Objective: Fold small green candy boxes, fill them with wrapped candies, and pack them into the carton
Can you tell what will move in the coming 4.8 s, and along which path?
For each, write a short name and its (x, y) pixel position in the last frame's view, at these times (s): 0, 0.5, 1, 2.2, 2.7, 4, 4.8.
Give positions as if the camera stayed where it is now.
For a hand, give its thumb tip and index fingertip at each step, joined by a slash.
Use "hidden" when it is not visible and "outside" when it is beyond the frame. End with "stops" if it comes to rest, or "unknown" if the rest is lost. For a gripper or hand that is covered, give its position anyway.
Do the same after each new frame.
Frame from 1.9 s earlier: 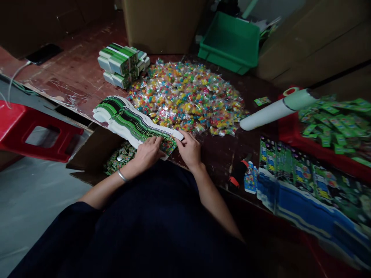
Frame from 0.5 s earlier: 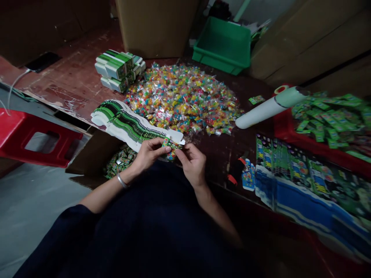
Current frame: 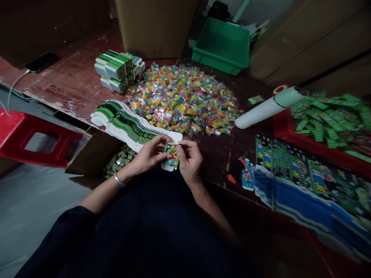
small clear candy packet: hidden hidden hidden (197, 126) (176, 141) hidden hidden
left hand: (174, 155)/(171, 144) (172, 154)/(165, 142) (171, 156)/(172, 144) (171, 151)/(168, 148) (173, 152)/(168, 146) (173, 152)/(164, 144) (135, 150)/(139, 145)
right hand: (178, 146)/(178, 143) (175, 144)/(178, 145) (174, 148)/(174, 149) (198, 128)/(197, 127) (180, 140)/(178, 143) (173, 144)/(176, 144) (163, 158)/(165, 145)

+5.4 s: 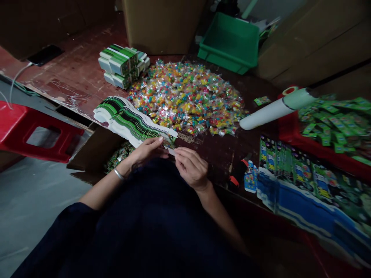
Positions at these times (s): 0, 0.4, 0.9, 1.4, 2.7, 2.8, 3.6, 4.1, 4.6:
small green candy box: (168, 144) (173, 150) (175, 150) (175, 158) (169, 157) (166, 163) (170, 146) (173, 147) (175, 150)
small clear candy packet: hidden hidden hidden hidden hidden hidden (194, 137) (177, 142) hidden
left hand: (165, 138)/(165, 147) (172, 156)/(178, 147) (177, 151)/(177, 150) (179, 159)/(178, 147) (173, 156)/(165, 145) (170, 157)/(162, 146) (169, 150)/(166, 145) (172, 152)/(172, 147) (174, 153)/(174, 140)
right hand: (176, 158)/(170, 158) (172, 162)/(178, 140) (180, 151)/(185, 150) (182, 149)/(182, 147) (167, 169)/(170, 140) (168, 174)/(170, 140) (192, 133)/(195, 132) (180, 140)/(184, 147) (189, 141)/(184, 139)

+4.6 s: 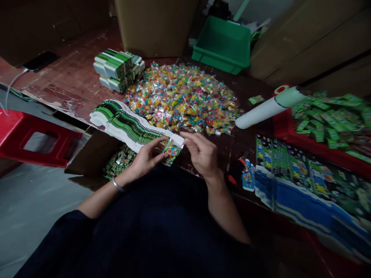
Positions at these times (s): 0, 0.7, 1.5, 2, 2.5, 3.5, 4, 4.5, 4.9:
small green candy box: (172, 151) (173, 156) (167, 162) hidden hidden hidden hidden hidden hidden
left hand: (170, 154)/(170, 141) (174, 156)/(169, 145) (169, 158)/(169, 150) (114, 161)/(121, 160) (122, 160)/(124, 162) (184, 173)/(194, 170) (197, 172)/(208, 168) (198, 167)/(205, 162) (198, 169)/(204, 164)
right hand: (185, 141)/(180, 139) (179, 147)/(182, 146) (180, 156)/(172, 155) (237, 82)/(242, 83) (227, 98)/(224, 100) (213, 116)/(212, 116) (232, 125)/(234, 119) (216, 114)/(218, 113) (221, 125)/(227, 124)

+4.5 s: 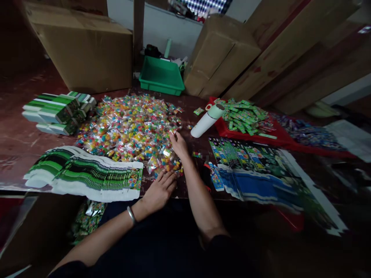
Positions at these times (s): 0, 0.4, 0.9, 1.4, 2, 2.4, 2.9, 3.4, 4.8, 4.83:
small green candy box: (134, 178) (134, 178) (134, 178) (134, 178) (134, 178) (134, 178) (132, 180) (126, 189) (144, 200) (144, 202)
heap of colorful wrapped candies: (132, 130) (129, 129) (133, 131) (133, 132) (131, 139) stops
left hand: (173, 189)/(177, 181) (174, 191)/(177, 183) (172, 190)/(176, 182) (170, 186)/(172, 180) (171, 190)/(174, 185) (138, 213)/(145, 206) (115, 206)/(117, 205) (121, 189)/(134, 184) (143, 202)/(142, 190) (143, 202)/(142, 191)
right hand: (173, 132)/(174, 130) (180, 141)/(184, 137) (166, 112)/(168, 117) (166, 127)/(168, 129) (176, 129)/(178, 125) (139, 192)/(134, 184) (135, 196)/(132, 190) (137, 214)/(128, 213) (146, 187)/(144, 186) (146, 188)/(145, 188)

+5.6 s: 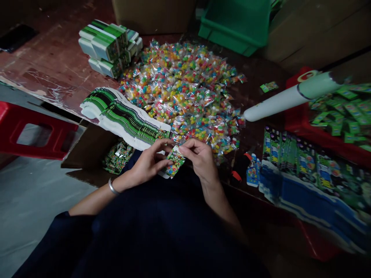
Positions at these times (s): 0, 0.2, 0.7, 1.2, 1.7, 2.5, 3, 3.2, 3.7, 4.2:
small green candy box: (174, 162) (172, 163) (170, 145) (177, 148) (178, 151) (177, 156) hidden hidden hidden hidden
small green candy box: (163, 135) (163, 135) (163, 135) (163, 135) (163, 135) (163, 135) (163, 135) (163, 135) (162, 143) (171, 161)
left hand: (175, 162)/(175, 144) (174, 160)/(177, 149) (167, 153)/(160, 135) (176, 157)/(175, 147) (178, 157)/(175, 137) (175, 160)/(174, 140) (129, 148)/(133, 139) (124, 145)/(126, 127) (160, 133)/(164, 141) (173, 171)/(181, 157)
right hand: (178, 146)/(183, 152) (177, 152)/(177, 156) (197, 139)/(200, 132) (209, 137)/(206, 134) (183, 148)/(186, 136) (179, 143)/(183, 146) (161, 159)/(164, 144) (162, 157)/(160, 148) (171, 163)/(165, 164) (168, 167)/(174, 161)

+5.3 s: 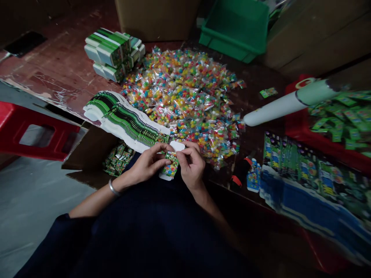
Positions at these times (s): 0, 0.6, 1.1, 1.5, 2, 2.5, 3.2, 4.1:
small green candy box: (170, 164) (171, 160) (166, 159) (157, 157) (166, 146) (178, 153) (177, 152) (175, 157)
small clear candy packet: hidden hidden hidden hidden (204, 148) (187, 143) (185, 144) hidden
left hand: (173, 161)/(172, 153) (171, 160)/(169, 146) (168, 154)/(167, 145) (157, 153)/(150, 140) (165, 152)/(164, 143) (178, 162)/(172, 151) (174, 159)/(170, 150) (176, 158)/(169, 143)
right hand: (178, 152)/(178, 156) (175, 148)/(179, 151) (161, 170)/(170, 143) (180, 160)/(188, 142) (206, 143)/(204, 145) (193, 145)/(191, 145) (191, 145)/(191, 141) (179, 148)/(183, 148)

